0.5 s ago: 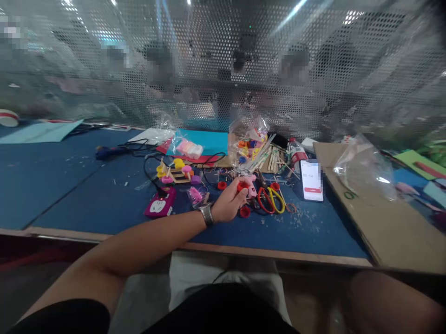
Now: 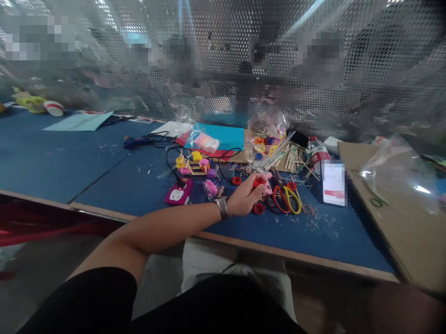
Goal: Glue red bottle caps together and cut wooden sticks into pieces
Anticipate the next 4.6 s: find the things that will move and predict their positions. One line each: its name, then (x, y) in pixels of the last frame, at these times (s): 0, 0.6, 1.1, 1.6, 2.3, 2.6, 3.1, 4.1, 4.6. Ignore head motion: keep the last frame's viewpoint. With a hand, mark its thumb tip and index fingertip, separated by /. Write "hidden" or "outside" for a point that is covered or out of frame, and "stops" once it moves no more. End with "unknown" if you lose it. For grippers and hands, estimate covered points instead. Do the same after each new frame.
red bottle cap: (259, 184) (248, 174) (255, 176) stops
red and black utility knife: hidden (304, 173) (284, 182) (281, 183) (279, 186) stops
left hand: (268, 184)/(266, 183) (259, 170)/(255, 170) (263, 172)/(262, 171) (263, 185)/(260, 173) (271, 187)/(262, 178) (270, 188)/(264, 181) (269, 188)/(263, 180) (265, 185)/(261, 176) (264, 186)/(261, 175)

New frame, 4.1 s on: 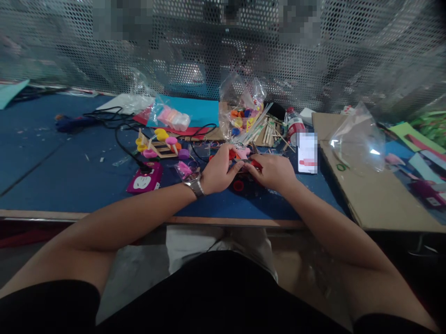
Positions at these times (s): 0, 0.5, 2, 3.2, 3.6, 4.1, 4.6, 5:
left hand: (242, 162)/(237, 153) (241, 162)/(237, 152) (243, 162)/(234, 152) (241, 162)/(240, 151) (240, 158)/(236, 148) (241, 159)/(239, 152) (237, 152)/(237, 146) (244, 161)/(236, 151)
right hand: (243, 164)/(252, 164) (243, 164)/(253, 165) (245, 162)/(251, 161) (243, 162)/(250, 159) (244, 160)/(250, 157) (245, 159)/(248, 156) (245, 158)/(249, 155) (242, 162)/(245, 158)

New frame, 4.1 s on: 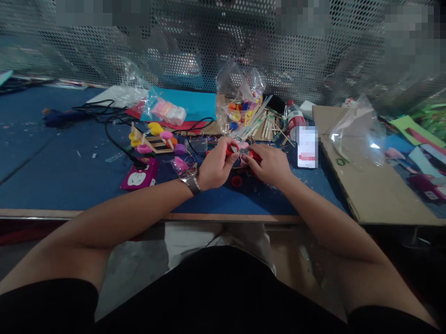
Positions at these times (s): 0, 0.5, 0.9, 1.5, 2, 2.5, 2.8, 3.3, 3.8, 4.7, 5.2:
left hand: (239, 154)/(237, 146) (235, 146)/(235, 141) (242, 156)/(234, 145) (242, 152)/(234, 148) (243, 155)/(233, 145) (242, 153)/(234, 150) (241, 152)/(233, 141) (243, 154)/(230, 137) (245, 156)/(231, 147) (247, 159)/(229, 138) (245, 155)/(229, 146)
right hand: (243, 154)/(246, 151) (243, 153)/(247, 150) (240, 157)/(243, 153) (240, 157)/(244, 155) (240, 158)/(242, 150) (240, 158)/(242, 155) (240, 156)/(243, 152) (241, 158)/(240, 147) (240, 160)/(237, 149) (242, 159)/(238, 148) (238, 162)/(236, 151)

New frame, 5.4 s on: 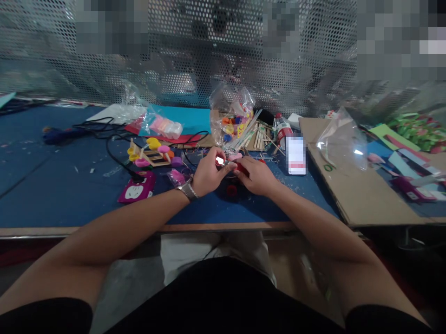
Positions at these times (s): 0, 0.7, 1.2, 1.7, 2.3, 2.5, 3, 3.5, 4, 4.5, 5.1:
red and black utility knife: (240, 168) (241, 168) (241, 168) (241, 167) (241, 170) (241, 170) (241, 171) (241, 171) (243, 169) (254, 155) (268, 152)
left hand: (238, 165)/(224, 160) (239, 167)/(224, 154) (239, 165)/(223, 159) (240, 167)/(223, 152) (241, 165)/(223, 161) (241, 165)/(222, 161) (238, 164)/(221, 163) (237, 165)/(222, 165) (239, 163)/(224, 159) (223, 154)/(224, 158) (230, 171)/(234, 174)
right hand: (233, 171)/(231, 162) (234, 171)/(230, 161) (233, 171)/(231, 162) (235, 170)/(231, 161) (233, 173)/(230, 166) (233, 174)/(231, 167) (232, 175)/(233, 170) (232, 175)/(233, 171) (233, 172)/(231, 164) (245, 156)/(247, 153) (273, 150)/(269, 154)

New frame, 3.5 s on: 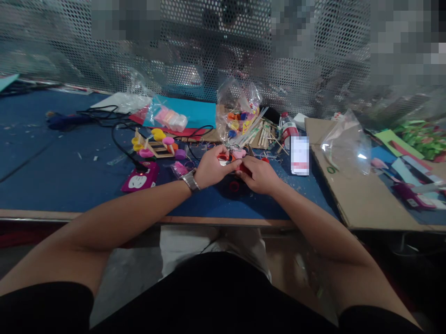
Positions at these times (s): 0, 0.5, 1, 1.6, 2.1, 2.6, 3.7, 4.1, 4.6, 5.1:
red bottle cap: (224, 158) (224, 158) (222, 152) hidden hidden (243, 169) (234, 186) stops
red bottle cap: (234, 186) (234, 186) (234, 186) (234, 186) (234, 186) (246, 169) (233, 191) stops
red bottle cap: hidden hidden hidden hidden hidden (208, 159) hidden hidden hidden (235, 161)
red and black utility knife: (244, 168) (246, 166) (258, 152) (272, 150) (244, 180) (263, 174) (250, 182) (259, 155) (260, 155) (252, 163)
left hand: (240, 162)/(225, 160) (243, 159)/(227, 155) (227, 150)/(228, 154) (233, 167)/(237, 170) (228, 170)/(230, 173) (233, 178)/(234, 179) (223, 162)/(227, 148) (225, 166)/(227, 149) (220, 165)/(227, 152) (234, 166)/(236, 153)
right hand: (235, 171)/(236, 168) (236, 169)/(234, 160) (249, 153)/(251, 150) (277, 149)/(273, 153) (241, 182)/(236, 182) (250, 176)/(247, 176) (244, 185)/(238, 188) (256, 162)/(254, 160) (258, 159)/(258, 157) (246, 168)/(240, 158)

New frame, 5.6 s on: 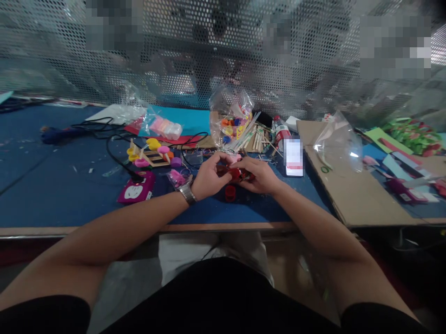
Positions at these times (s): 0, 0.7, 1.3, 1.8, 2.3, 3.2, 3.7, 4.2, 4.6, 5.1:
red bottle cap: (234, 173) (226, 160) stops
left hand: (234, 173)/(231, 163) (224, 154)/(228, 152) (227, 157)/(230, 156) (237, 170)/(230, 156) (237, 168)/(228, 158) (236, 169)/(229, 163) (236, 169)/(230, 163) (236, 168)/(230, 152) (239, 172)/(227, 155) (240, 173)/(227, 160)
right hand: (236, 180)/(230, 167) (234, 172)/(230, 156) (235, 175)/(224, 160) (235, 176)/(225, 163) (236, 175)/(225, 165) (236, 177)/(226, 169) (235, 176)/(226, 169) (236, 176)/(228, 167) stops

